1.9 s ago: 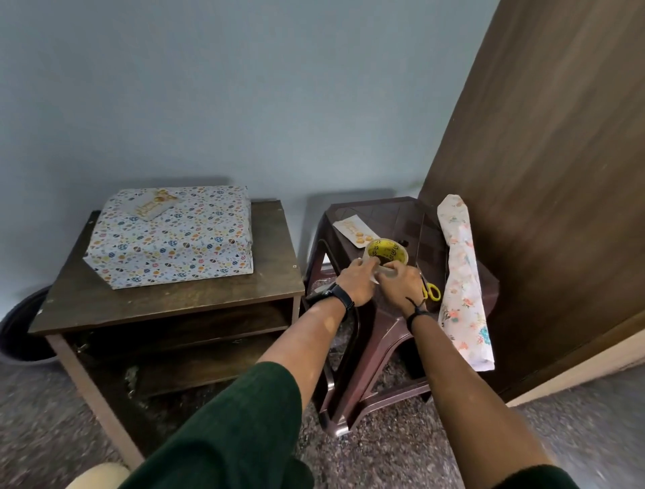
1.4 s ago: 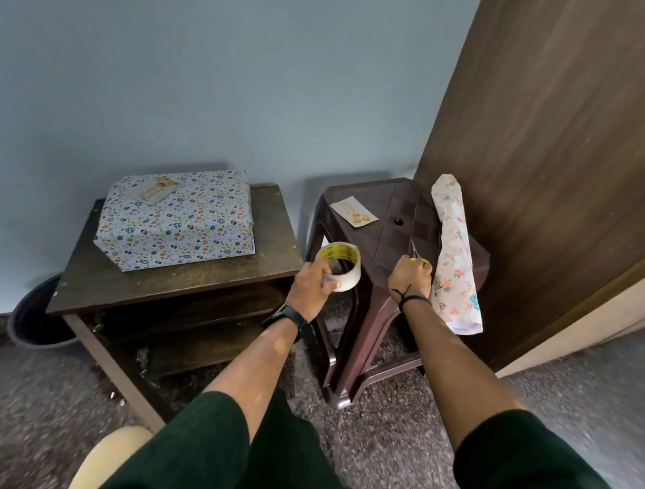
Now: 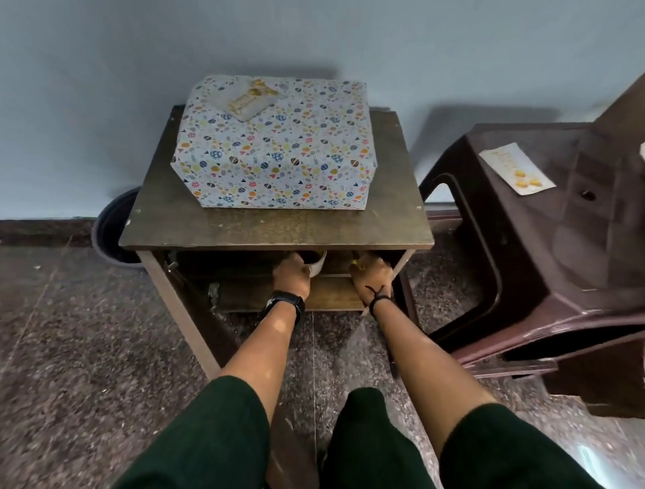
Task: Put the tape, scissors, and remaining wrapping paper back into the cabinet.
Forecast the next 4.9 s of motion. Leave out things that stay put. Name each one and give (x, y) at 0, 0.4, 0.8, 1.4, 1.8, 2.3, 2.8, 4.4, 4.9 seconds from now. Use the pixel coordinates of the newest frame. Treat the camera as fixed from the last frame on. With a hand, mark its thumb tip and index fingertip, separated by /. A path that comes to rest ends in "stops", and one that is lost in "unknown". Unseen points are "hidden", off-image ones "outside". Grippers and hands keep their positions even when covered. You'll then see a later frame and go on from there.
white and gold gift tag: (517, 168) (517, 168) (517, 168) (517, 168) (515, 182) (481, 229) (410, 253) (272, 255) (272, 255)
left hand: (302, 259)/(298, 261) (319, 270)/(315, 252) (350, 299)/(351, 275) (483, 210)/(511, 173) (510, 201)/(504, 204) (476, 258)/(466, 239) (406, 277)/(402, 263) (380, 293)/(379, 287) outside
right hand: (355, 263)/(358, 266) (347, 263)/(352, 258) (386, 296)/(378, 287) (524, 212)/(530, 186) (521, 207)/(527, 212) (494, 261)/(492, 248) (436, 267)/(429, 268) (380, 283)/(369, 277) outside

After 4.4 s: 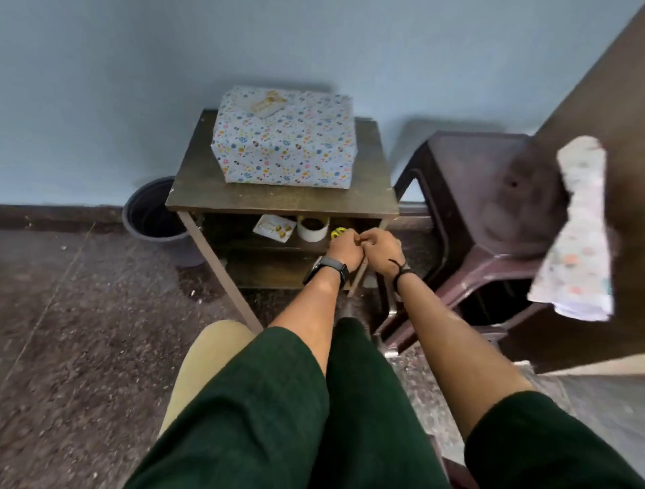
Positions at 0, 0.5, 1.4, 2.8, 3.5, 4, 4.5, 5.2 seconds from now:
floral wrapping paper roll: (582, 232) (583, 231) (487, 207) (310, 281) (313, 270) (326, 264) (330, 266) (322, 280)
wooden cabinet door: (222, 274) (222, 274) (222, 274) (222, 274) (222, 274) (222, 274) (222, 274) (269, 314)
left hand: (360, 246)/(360, 244) (565, 248)/(548, 238) (527, 187)/(499, 200) (305, 275)/(308, 278) (299, 252)/(293, 255) (322, 264)/(324, 266) (324, 265)/(317, 258) (286, 276)/(293, 267)
right hand: (361, 242)/(353, 239) (584, 253)/(615, 240) (511, 259)/(507, 237) (339, 297)/(341, 275) (314, 271)/(321, 256) unknown

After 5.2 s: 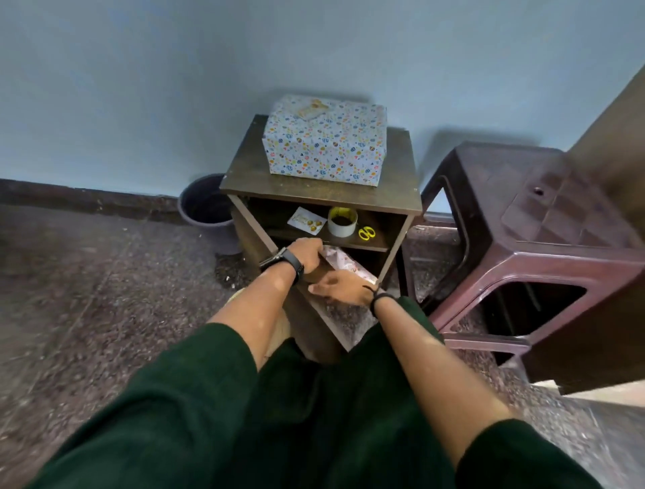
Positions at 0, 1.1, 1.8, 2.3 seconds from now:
wooden cabinet door: (294, 292) (316, 245) (311, 234) (318, 233)
left hand: (313, 254)/(320, 250) (312, 236)/(333, 207) (315, 232)/(334, 201) (301, 163)/(293, 127)
right hand: (308, 289)/(318, 293) (381, 229)/(374, 222) (380, 212)/(379, 194) (357, 152)/(362, 139)

